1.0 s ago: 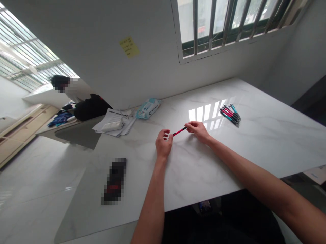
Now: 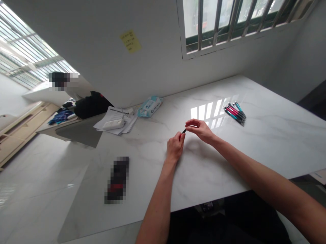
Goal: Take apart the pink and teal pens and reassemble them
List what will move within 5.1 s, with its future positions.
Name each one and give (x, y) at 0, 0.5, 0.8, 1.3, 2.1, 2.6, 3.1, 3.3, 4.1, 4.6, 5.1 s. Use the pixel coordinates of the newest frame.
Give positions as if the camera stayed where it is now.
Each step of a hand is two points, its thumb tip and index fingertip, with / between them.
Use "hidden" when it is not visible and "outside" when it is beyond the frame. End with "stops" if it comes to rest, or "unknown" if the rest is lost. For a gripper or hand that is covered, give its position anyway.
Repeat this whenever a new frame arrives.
pink pen barrel: (181, 134) (182, 134) (177, 133) (171, 131) (186, 135) (183, 134) (181, 136) (179, 137) (176, 137) stops
black pen grip section: (184, 131) (185, 132) (178, 129) (171, 127) (189, 131) (185, 130) (182, 131) (180, 131) (176, 131) (172, 129) (172, 130)
small metal pen tip: hidden hidden (188, 121) (177, 127) (176, 131) stops
left hand: (184, 134)/(183, 141) (185, 134)/(181, 144) (178, 130)/(177, 142) (170, 129)/(172, 141) (189, 140)/(186, 142) (187, 138)/(187, 141) (186, 138)/(184, 142) (185, 139)/(181, 143) (183, 139)/(181, 139) (181, 138)/(175, 141) (183, 138)/(176, 142)
right hand: (187, 129)/(187, 124) (187, 129)/(188, 127) (190, 124)/(190, 121) (181, 130)/(176, 129) (182, 134)/(196, 134) (181, 135)/(182, 134) (180, 136)/(178, 129) (180, 136)/(177, 127) (176, 135)/(171, 125) (174, 134)/(167, 123) (172, 135)/(169, 125)

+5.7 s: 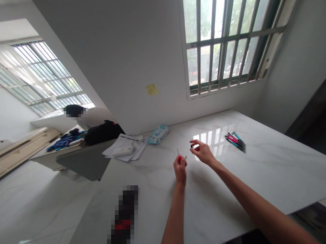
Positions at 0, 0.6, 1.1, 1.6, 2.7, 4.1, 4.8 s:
pink pen barrel: (180, 159) (178, 160) (187, 158) (179, 158) (182, 159) (187, 154) (195, 151)
black pen grip section: (192, 146) (187, 157) (189, 158) stops
thin pen ink refill: (178, 152) (176, 152) (186, 152) (189, 156) (193, 159) (196, 165) (196, 165)
left hand: (185, 158)/(182, 164) (183, 157)/(181, 163) (188, 158)/(191, 160) (186, 155)/(184, 154) (186, 158)/(185, 158) (184, 151)/(182, 151) (194, 156)/(192, 155)
right hand: (191, 149)/(190, 144) (190, 158)/(187, 155) (188, 155)/(186, 156) (190, 155)/(189, 154) (195, 158)/(192, 159) (189, 156)/(189, 156) (194, 149)/(193, 149)

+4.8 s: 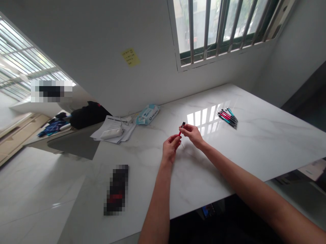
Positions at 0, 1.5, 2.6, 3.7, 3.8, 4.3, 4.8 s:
pink pen barrel: (180, 131) (186, 133) (181, 139) stops
silver pen barrel: hidden hidden hidden (229, 114) (228, 113) (212, 115) (183, 140)
left hand: (180, 136)/(178, 136) (176, 141)/(177, 140) (178, 142)/(178, 137) (173, 139)/(175, 134) (173, 139)/(176, 135) (182, 140)/(182, 134) (185, 141)/(185, 138)
right hand: (180, 129)/(180, 129) (186, 135)/(185, 135) (181, 138)/(180, 139) (230, 117)/(231, 115) (230, 118)/(231, 116) (218, 114)/(219, 112) (183, 131)/(190, 133)

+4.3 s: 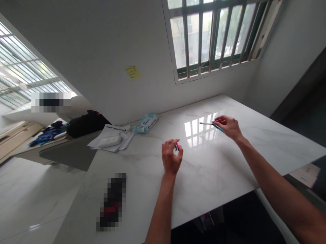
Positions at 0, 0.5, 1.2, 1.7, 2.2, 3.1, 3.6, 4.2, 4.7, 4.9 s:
silver pen barrel: (208, 123) (181, 148) (182, 147) (182, 148) (174, 146) (169, 148) (181, 148) (179, 151) stops
black pen grip section: hidden (183, 143) (185, 143) (185, 144) (175, 141) (171, 142) (186, 144) (179, 143) stops
left hand: (180, 147)/(180, 142) (183, 149)/(183, 146) (182, 148)/(184, 144) (183, 147)/(184, 146) (173, 145)/(175, 145) (171, 146)/(171, 145) (184, 150)/(187, 148) (186, 154)/(186, 148) (186, 154)/(185, 152) (187, 154)/(185, 151)
right hand: (213, 123)/(214, 121) (181, 139)/(188, 141) (186, 140)/(185, 141) (188, 139)/(187, 135) (189, 144)/(185, 142) (183, 139)/(180, 138) (177, 145)/(187, 149) (179, 148)/(176, 142) stops

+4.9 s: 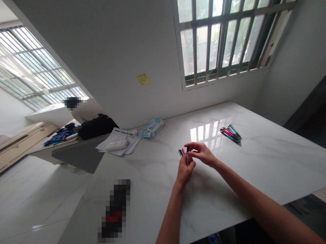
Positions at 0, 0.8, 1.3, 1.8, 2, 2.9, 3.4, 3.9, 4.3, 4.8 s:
silver pen barrel: (187, 159) (183, 159) (183, 158) (183, 160) (182, 159) (178, 157) (182, 161) (174, 157) (168, 158) (179, 158)
black pen grip section: (188, 150) (183, 150) (182, 147) (189, 130) (194, 144) (192, 146) hidden hidden hidden (193, 146)
thin pen ink refill: hidden hidden hidden (181, 148) (180, 148) (176, 148) (181, 147) (185, 157) (192, 148) (198, 149)
left hand: (195, 162)/(193, 159) (189, 163)/(185, 163) (190, 161)/(185, 164) (188, 160)/(185, 163) (186, 160)/(184, 162) (183, 158)/(180, 162) (182, 153)/(185, 158) (181, 153)/(182, 153) (176, 152)/(176, 152) (186, 155)/(184, 154)
right hand: (188, 154)/(184, 147) (184, 154)/(180, 146) (183, 151)/(180, 142) (189, 136)/(189, 129) (193, 147)/(191, 142) (190, 147)/(189, 148) (181, 150)/(181, 152) (182, 153)/(181, 154) (191, 150)/(189, 148) (198, 147)/(196, 147)

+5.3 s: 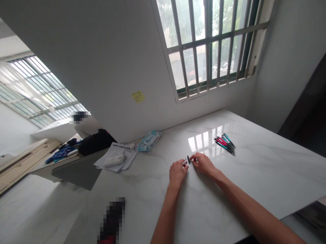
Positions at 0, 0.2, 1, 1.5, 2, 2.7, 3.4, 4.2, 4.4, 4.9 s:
silver pen barrel: (184, 164) (186, 162) (184, 162) (185, 161) (185, 161) (184, 160) (183, 160) (188, 156) (187, 157) (193, 152)
left hand: (187, 167)/(188, 165) (187, 165)/(188, 164) (185, 165)/(184, 163) (187, 163)/(186, 164) (187, 163)/(185, 163) (185, 161)/(184, 162) (179, 154)/(183, 152) (186, 162)/(184, 160) stops
right hand: (194, 161)/(190, 160) (194, 160)/(191, 159) (193, 160)/(190, 160) (193, 160)/(190, 160) (193, 160)/(190, 160) (193, 160)/(190, 160) (184, 165)/(186, 163) (190, 153)/(188, 152) (190, 152)/(187, 152) (194, 150)/(192, 149)

